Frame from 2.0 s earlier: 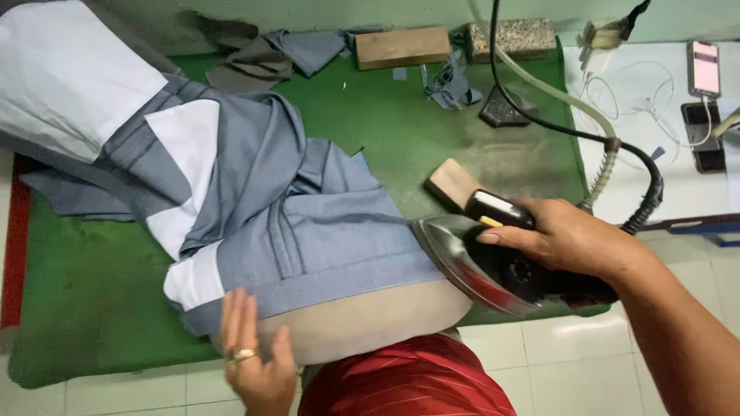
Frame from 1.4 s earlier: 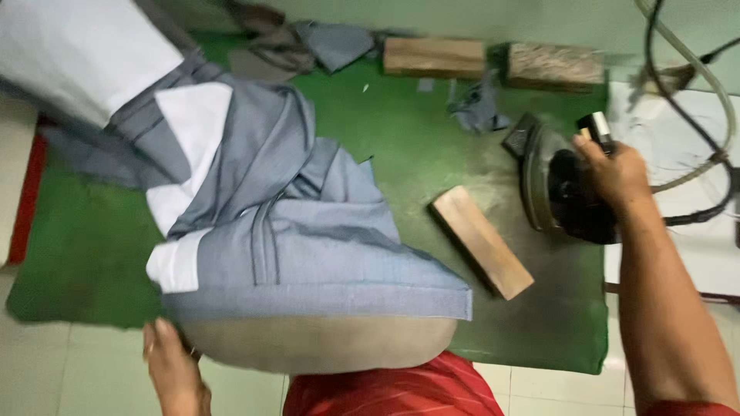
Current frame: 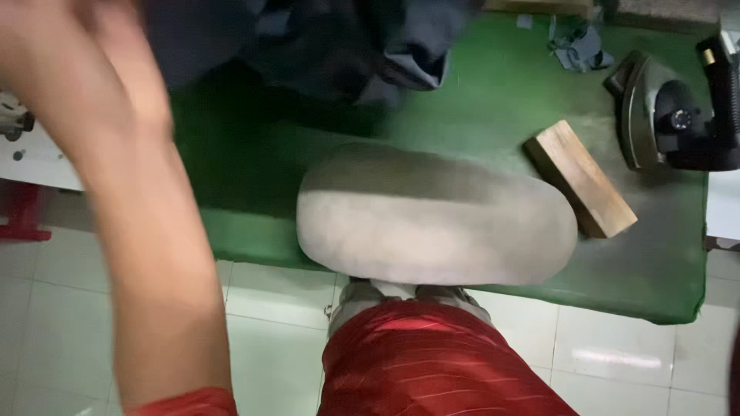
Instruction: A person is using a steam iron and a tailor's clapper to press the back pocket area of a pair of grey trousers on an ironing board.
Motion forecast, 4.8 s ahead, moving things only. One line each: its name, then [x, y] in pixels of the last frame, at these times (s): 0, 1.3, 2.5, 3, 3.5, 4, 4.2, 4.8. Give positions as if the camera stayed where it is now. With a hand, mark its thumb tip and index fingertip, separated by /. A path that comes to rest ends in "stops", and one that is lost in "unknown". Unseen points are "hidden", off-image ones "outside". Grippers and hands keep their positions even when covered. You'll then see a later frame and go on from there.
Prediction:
black and steel steam iron: [676, 116] [673, 120] [489, 216] [456, 228] [402, 232] [452, 197] [437, 201] [480, 213]
blue-grey trousers with white pockets: [312, 46] [404, 132] [351, 136] [342, 141] [348, 144] [363, 137] stops
right hand: [519, 164]/[530, 174] [675, 86]/[703, 89] [460, 202]/[507, 200] [424, 226]/[472, 210] [335, 246]/[393, 223] [393, 180]/[446, 171] [374, 183]/[431, 171] [427, 213]/[489, 201]

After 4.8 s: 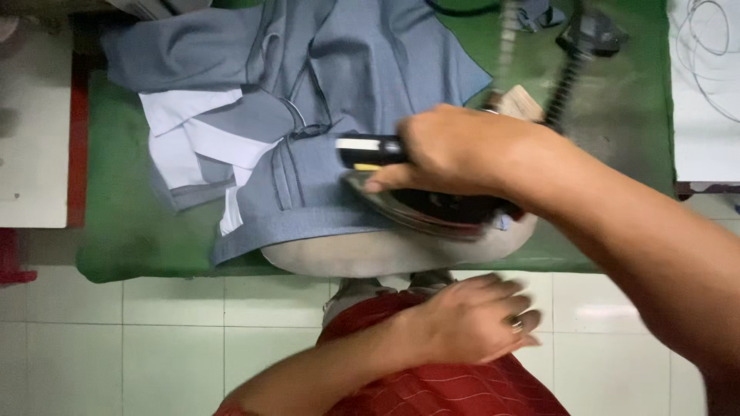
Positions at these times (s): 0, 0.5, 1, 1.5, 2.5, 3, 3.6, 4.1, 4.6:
black and steel steam iron: [430, 191] [488, 211] [527, 206] [424, 178] [373, 168] [355, 237] [445, 214] [502, 236] [551, 228]
blue-grey trousers with white pockets: [318, 127] [315, 127] [314, 126] [305, 124] [278, 122] [308, 129] stops
left hand: [534, 338]/[524, 317] [360, 207]/[344, 153] [358, 199]/[329, 153] [304, 219]/[271, 183] [290, 221]/[256, 192] [210, 234]/[211, 206] [248, 264]/[240, 243] [390, 270]/[386, 247] [427, 287]/[422, 275]
right hand: [367, 199]/[434, 177] [453, 207]/[503, 190] [493, 173]/[531, 154] [355, 139]/[413, 143] [286, 160]/[360, 155] [283, 274]/[339, 237] [384, 220]/[429, 199] [487, 276]/[522, 241] [535, 218]/[557, 201]

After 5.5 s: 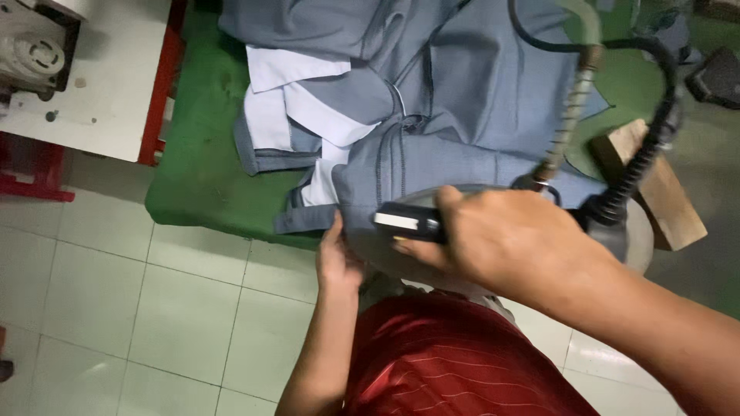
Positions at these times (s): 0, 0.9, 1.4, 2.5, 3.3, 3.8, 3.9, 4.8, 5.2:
black and steel steam iron: [462, 237] [528, 235] [597, 259] [529, 150] [671, 262] outside outside outside outside
light wooden tailor's clapper: [653, 185] [653, 185] [653, 185] [653, 185] [653, 185] [653, 185] [653, 185] [662, 171] [464, 195]
left hand: [338, 217]/[356, 212] [299, 248]/[322, 260] [411, 262]/[413, 261] [494, 330]/[474, 253] [474, 280]/[451, 236] [500, 268]/[475, 226] [506, 269]/[476, 222] [485, 265]/[448, 211] [306, 231]/[289, 190]
right hand: [400, 254]/[457, 227] [468, 260]/[518, 228] [569, 281]/[621, 262] [454, 130]/[520, 136] [651, 270]/[667, 256] outside outside [614, 189]/[650, 144] [470, 255]/[452, 193]

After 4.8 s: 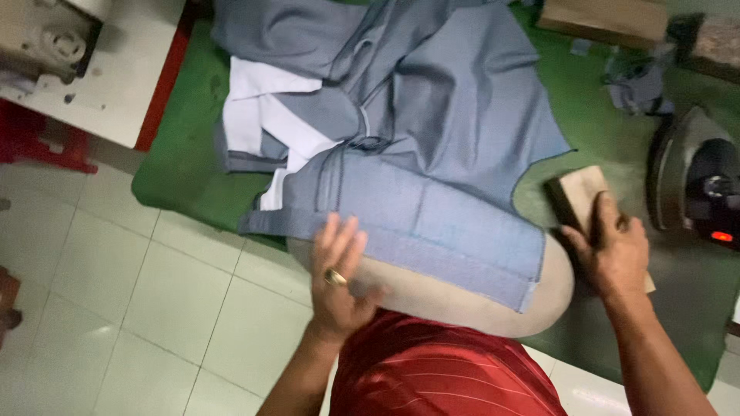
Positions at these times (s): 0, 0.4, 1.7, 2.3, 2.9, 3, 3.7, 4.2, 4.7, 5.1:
blue-grey trousers with white pockets: [382, 139] [382, 139] [403, 134] [404, 125] [408, 169] [408, 172] [420, 179] [418, 180] [403, 180] [407, 183]
light wooden tailor's clapper: [601, 225] [339, 231] [626, 260] stops
beige oval pressing cushion: [428, 287] [428, 287] [439, 291] [518, 346] [518, 346] [518, 346] hidden hidden hidden hidden
left hand: [384, 295]/[362, 238] [229, 239]/[226, 199] [300, 227]/[303, 196] [314, 250]/[318, 220] [379, 362]/[391, 356] [406, 391]/[403, 394] [414, 247]/[429, 205] [347, 173]/[363, 149] [289, 225]/[283, 199] [336, 116]/[336, 130]
right hand: [567, 236]/[607, 196] [366, 284]/[352, 225] [549, 319]/[561, 298] [542, 273]/[601, 248] [598, 266]/[615, 280] [616, 280]/[635, 280] [592, 350]/[601, 353] [599, 319]/[586, 321] [601, 232]/[615, 240] [610, 267]/[589, 273]

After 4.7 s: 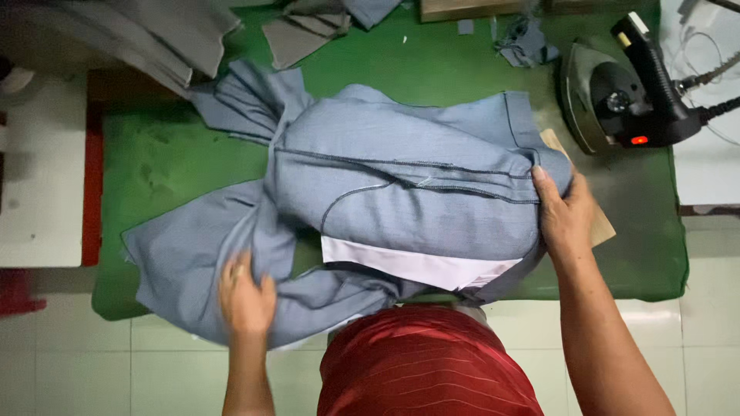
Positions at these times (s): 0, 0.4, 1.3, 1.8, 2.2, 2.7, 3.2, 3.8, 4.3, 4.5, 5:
black and steel steam iron: [624, 98] [624, 98] [624, 98] [624, 98] [614, 101] [597, 199] [498, 207] [430, 200] [397, 192] [392, 187] [440, 198]
blue-grey trousers with white pockets: [358, 196] [364, 198] [371, 200] [370, 194] [363, 187] [358, 188] [334, 187] [326, 194] [322, 192] [316, 195] [313, 195]
left hand: [268, 281]/[252, 259] [273, 162]/[278, 175] [375, 235]/[369, 197] [476, 234]/[462, 198] [473, 236]/[458, 201] [474, 232]/[450, 187] [371, 198]/[378, 170] [290, 194]/[293, 176] [276, 188]/[285, 146] [274, 172]/[283, 153] [255, 177]/[273, 156]
right hand: [541, 175]/[555, 177] [562, 201]/[549, 213] [475, 248]/[510, 188] [481, 245]/[505, 188] [611, 72]/[635, 83] [632, 190]/[653, 170] [473, 202]/[519, 194] [364, 189]/[424, 176] [314, 182]/[378, 162] [309, 175]/[373, 160] [374, 186]/[427, 169]

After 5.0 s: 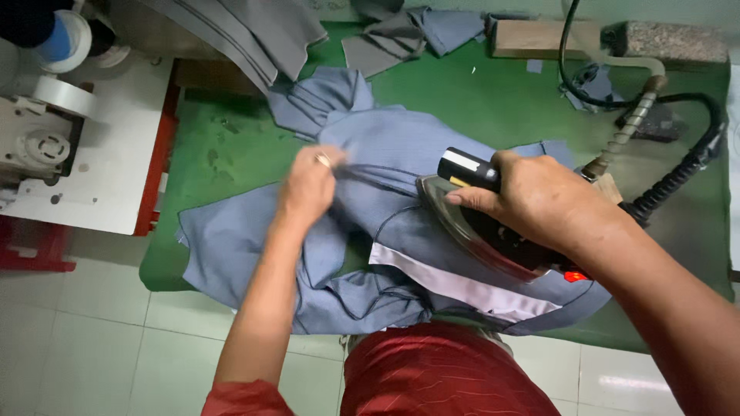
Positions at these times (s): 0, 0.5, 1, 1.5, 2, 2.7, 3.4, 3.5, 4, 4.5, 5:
black and steel steam iron: [497, 225] [473, 212] [475, 217] [429, 196] [376, 176] [505, 243] [513, 247] [520, 249] [481, 234] [434, 204] [395, 181]
blue-grey trousers with white pockets: [370, 202] [365, 201] [365, 200] [358, 209] [358, 209] [367, 214] [369, 218] [369, 218] [369, 211] [362, 205] [362, 205]
left hand: [321, 177]/[342, 159] [317, 158]/[321, 153] [292, 157]/[290, 150] [369, 236]/[355, 206] [379, 281]/[381, 272] [335, 193]/[344, 211] [380, 245]/[375, 257] [380, 252]/[364, 248] [359, 188]/[357, 172] [331, 208]/[345, 223] [344, 211]/[355, 229]
right hand: [451, 203]/[500, 195] [420, 190]/[466, 180] [420, 196]/[465, 185] [368, 172]/[411, 165] [313, 165]/[357, 143] [461, 214]/[517, 211] [469, 219]/[524, 213] [479, 224]/[535, 217] [432, 214]/[488, 200] [377, 178]/[426, 166] [334, 162]/[380, 148]

